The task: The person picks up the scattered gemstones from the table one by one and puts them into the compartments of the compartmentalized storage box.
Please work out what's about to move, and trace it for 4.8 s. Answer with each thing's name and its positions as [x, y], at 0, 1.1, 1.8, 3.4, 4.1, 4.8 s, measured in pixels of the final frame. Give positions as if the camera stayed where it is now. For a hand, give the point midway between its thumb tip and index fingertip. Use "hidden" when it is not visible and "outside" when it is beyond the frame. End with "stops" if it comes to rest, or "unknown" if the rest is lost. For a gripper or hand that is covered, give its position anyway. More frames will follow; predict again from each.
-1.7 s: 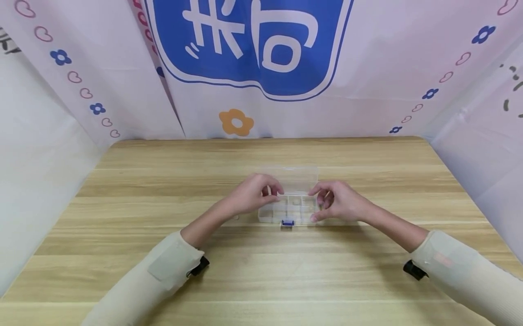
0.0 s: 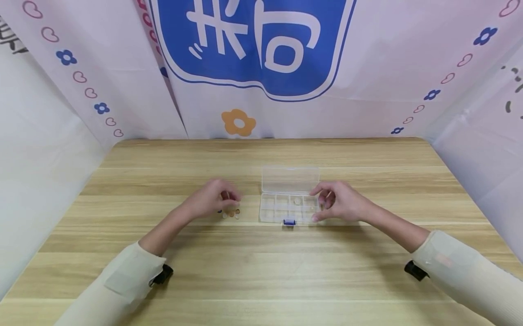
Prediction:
amber-brown gemstone: [237, 211] [238, 211] [239, 209] [263, 196] [280, 199] [294, 202]
left hand: [232, 203] [231, 213] [232, 208] [255, 198] [273, 200] [286, 203]

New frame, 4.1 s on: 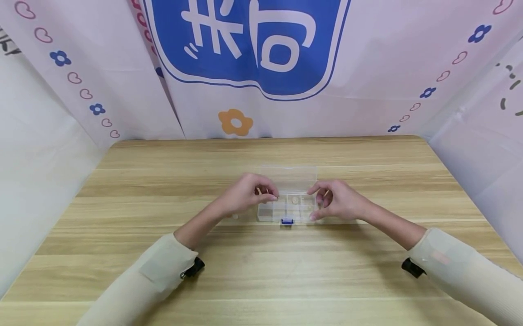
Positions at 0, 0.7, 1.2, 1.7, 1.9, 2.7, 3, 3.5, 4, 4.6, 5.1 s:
amber-brown gemstone: [277, 198] [291, 201] [293, 203] [295, 207] [295, 209] stops
left hand: [270, 199] [283, 202] [285, 204] [288, 207] [289, 207] [273, 200] [257, 199] [240, 199] [232, 211] [229, 217] [231, 218]

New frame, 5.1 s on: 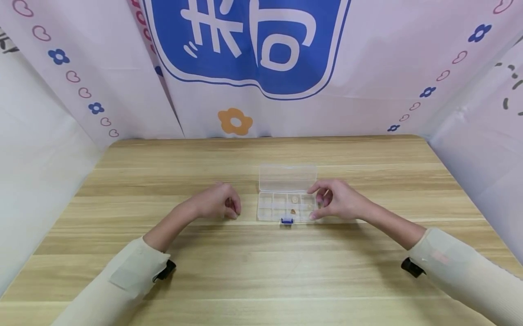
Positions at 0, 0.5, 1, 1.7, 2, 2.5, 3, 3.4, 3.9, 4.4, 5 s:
small clear gemstone: [238, 216] [241, 213] [246, 208] [250, 199] [252, 195] [257, 193] [261, 194] [262, 196] [267, 195] [272, 192] [276, 190]
left hand: [230, 217] [234, 213] [238, 209] [242, 199] [244, 197] [250, 195] [254, 196] [255, 197] [260, 196] [265, 193] [268, 192]

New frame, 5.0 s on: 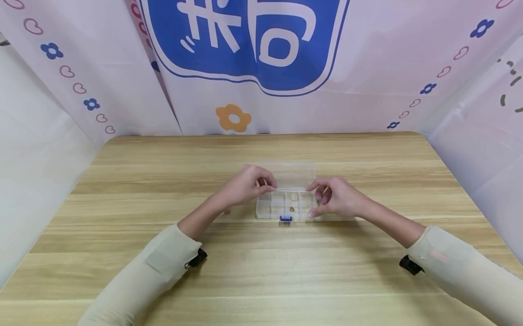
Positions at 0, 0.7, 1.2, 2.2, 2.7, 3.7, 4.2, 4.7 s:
left hand: [267, 190] [271, 191] [272, 192] [245, 193] [232, 201] [222, 214] [222, 212] [228, 208]

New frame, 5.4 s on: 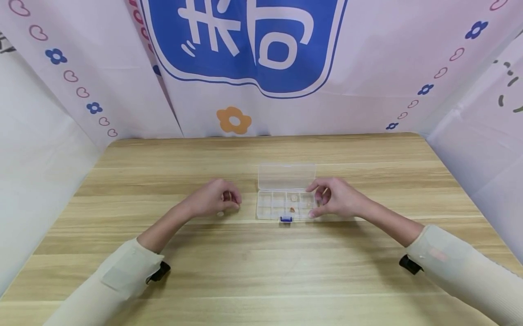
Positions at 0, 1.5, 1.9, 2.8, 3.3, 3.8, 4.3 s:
orange gemstone: [239, 206] [249, 200] [253, 199] [270, 199] [276, 198] [279, 201] [275, 213]
left hand: [232, 206] [242, 201] [246, 200] [263, 200] [268, 200] [272, 203] [267, 202]

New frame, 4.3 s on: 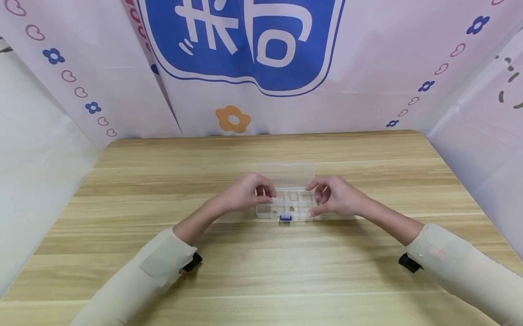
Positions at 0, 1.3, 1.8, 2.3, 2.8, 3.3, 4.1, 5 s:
dark blue gemstone: hidden [216, 208] [216, 208] [217, 208] [219, 206] [224, 202] [230, 198] [242, 193]
left hand: [266, 201] [224, 201] [211, 206] [210, 209] [212, 208] [217, 203] [223, 200] [235, 195]

